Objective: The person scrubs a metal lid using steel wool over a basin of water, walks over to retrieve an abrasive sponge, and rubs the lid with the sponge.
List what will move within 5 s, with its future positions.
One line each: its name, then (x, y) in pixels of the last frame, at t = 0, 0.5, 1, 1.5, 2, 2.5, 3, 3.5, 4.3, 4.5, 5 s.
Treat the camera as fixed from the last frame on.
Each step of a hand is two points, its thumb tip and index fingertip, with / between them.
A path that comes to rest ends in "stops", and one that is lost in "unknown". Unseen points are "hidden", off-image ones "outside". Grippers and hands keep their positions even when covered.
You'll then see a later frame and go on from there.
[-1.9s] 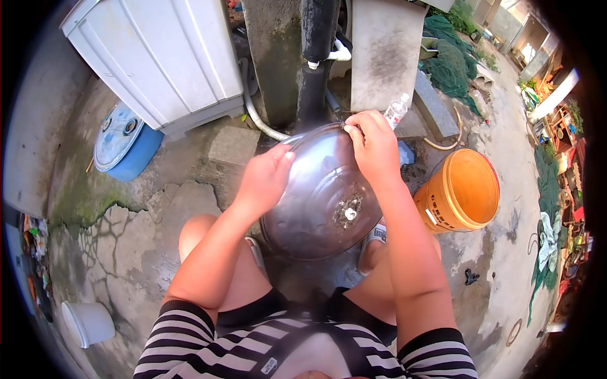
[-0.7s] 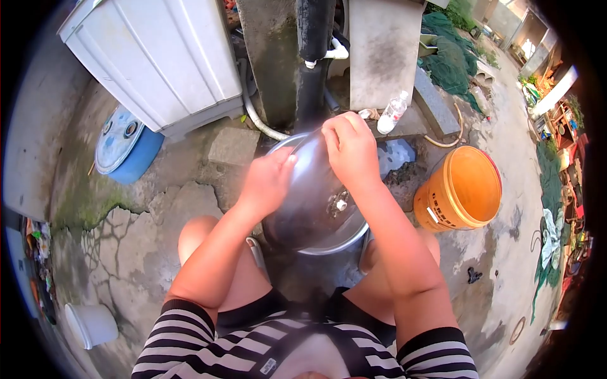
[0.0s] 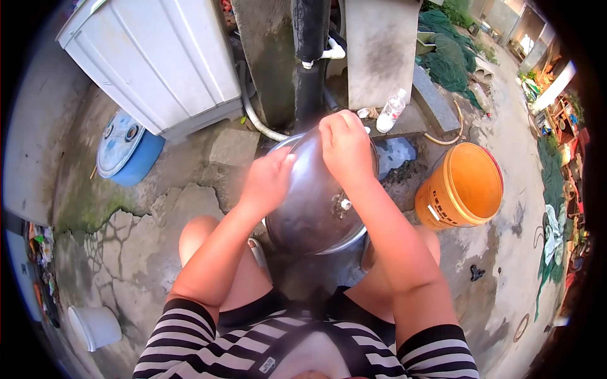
round metal pot lid: (316, 192) (314, 191) (315, 190) (315, 192) (328, 192) (328, 194) (316, 194) (314, 193) stops
steel wool scrubber: hidden hidden hidden hidden (379, 120) (369, 128) hidden hidden hidden hidden hidden
right hand: (323, 126)/(325, 127) (331, 125)/(333, 124) (338, 119)/(339, 119) (334, 127)/(334, 125) (367, 119)/(368, 109) (361, 127)/(362, 122) (340, 129)/(341, 127) (335, 128)/(336, 126) (321, 135)/(322, 134) (327, 133)/(329, 132) (320, 138)/(321, 134)

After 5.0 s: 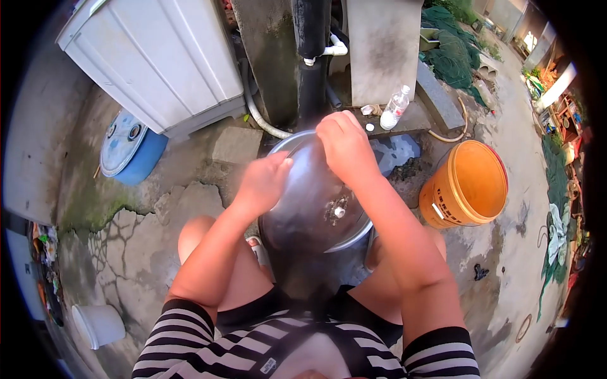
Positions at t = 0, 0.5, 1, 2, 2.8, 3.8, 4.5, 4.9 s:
round metal pot lid: (312, 195) (310, 195) (306, 194) (312, 181) (268, 162) (269, 190) (304, 199) (313, 192)
steel wool scrubber: hidden hidden hidden (365, 126) (351, 200) hidden hidden hidden
left hand: (289, 162)/(290, 162) (290, 162)/(292, 159) (291, 163)/(293, 161) (264, 147)/(267, 148) (242, 145)/(244, 141) (250, 154)/(250, 151) (270, 158)/(278, 156) (303, 148)/(302, 142)
right hand: (322, 135)/(322, 132) (315, 140)/(315, 137) (314, 142)/(313, 138) (356, 125)/(356, 119) (340, 185)/(342, 187) (270, 139)/(267, 132) (331, 129)/(327, 120) (340, 130)/(337, 118)

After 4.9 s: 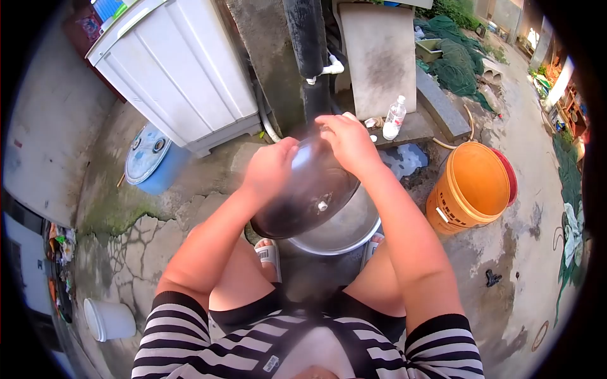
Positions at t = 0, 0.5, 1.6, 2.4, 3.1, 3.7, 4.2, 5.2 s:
steel wool scrubber: hidden hidden hidden (323, 144) (330, 139) (338, 133) (339, 134) (347, 130)
right hand: (325, 133)/(322, 124) (317, 140)/(318, 135) (313, 138)/(312, 134) (314, 136)/(315, 133) (321, 133)/(323, 131) (329, 127)/(332, 126) (327, 129)/(329, 125) (337, 126)/(339, 123)

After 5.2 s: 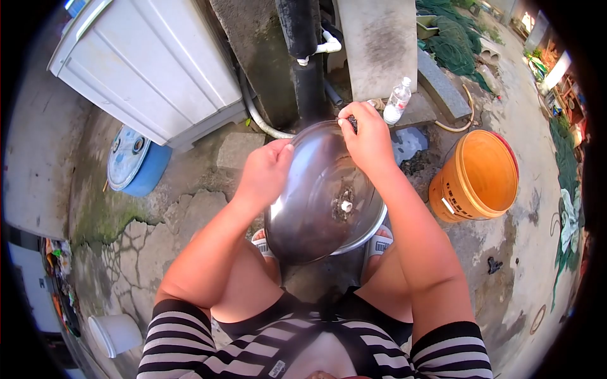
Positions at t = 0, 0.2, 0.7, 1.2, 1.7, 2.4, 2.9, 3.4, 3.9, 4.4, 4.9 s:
round metal pot lid: (320, 192) (320, 190) (309, 178) (287, 156) (324, 149) (466, 102) (533, 102) (539, 101) (571, 102) hidden outside
steel wool scrubber: (352, 122) (360, 118) (369, 123) (346, 176) hidden hidden hidden hidden hidden hidden hidden
left hand: (292, 147)/(299, 147) (286, 145)/(295, 143) (272, 139)/(278, 136) (251, 144)/(250, 140) (299, 145)/(294, 142) (421, 40)/(418, 54) (525, 78)/(515, 83) (543, 97)/(532, 99) unknown
right hand: (343, 120)/(346, 118) (351, 115)/(354, 113) (357, 123)/(361, 119) (391, 199)/(390, 193) (387, 199)/(382, 192) (533, 310)/(530, 307) unknown

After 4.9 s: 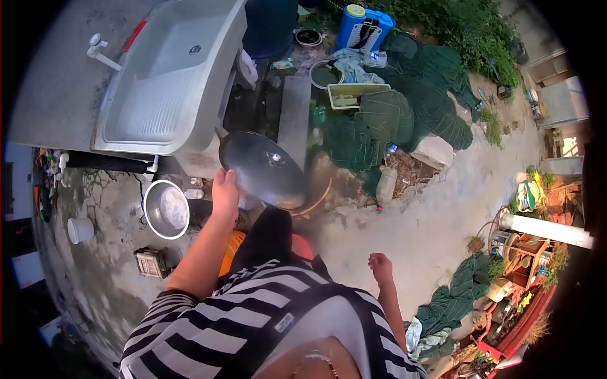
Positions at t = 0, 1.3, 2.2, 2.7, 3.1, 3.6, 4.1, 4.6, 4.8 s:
round metal pot lid: (264, 171) (306, 65) (296, 54) (300, 67) (285, 68) (264, 156) (289, 352) outside outside
rusty scraper with blue handle: hidden hidden hidden (306, 53) (326, 59) (329, 95) (292, 181) (234, 239) (233, 261)
left hand: (232, 171)/(235, 169) (300, 69)/(297, 72) (294, 54)/(294, 55) (300, 71)/(298, 73) (284, 79)/(280, 78) (270, 174)/(269, 176) (278, 369)/(282, 366) outside outside
right hand: (372, 259)/(370, 258) (327, 51)/(327, 52) (294, 56)/(294, 57) (307, 54)/(308, 53) (329, 60)/(328, 58) (332, 100)/(329, 95) (297, 185)/(291, 180) (238, 241)/(232, 236) (238, 265)/(234, 259)

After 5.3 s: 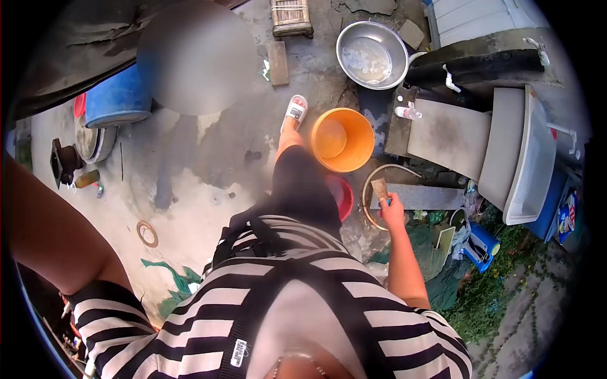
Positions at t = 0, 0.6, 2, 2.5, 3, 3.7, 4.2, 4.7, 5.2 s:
round metal pot lid: (81, 57) hidden (407, 39) (393, 19) (386, 28) (386, 36) (384, 36) (384, 31) (385, 30)
rusty scraper with blue handle: (382, 193) (401, 100) (376, 73) (408, 30) (404, 36) (408, 48) (409, 48) (411, 44) (411, 42)
right hand: (380, 200)/(384, 196) (395, 100)/(406, 103) (372, 71)/(377, 75) (401, 28)/(410, 29) (398, 32)/(403, 35) (400, 45)/(405, 50) (403, 51)/(410, 52) (408, 48)/(412, 47) (408, 48)/(412, 45)

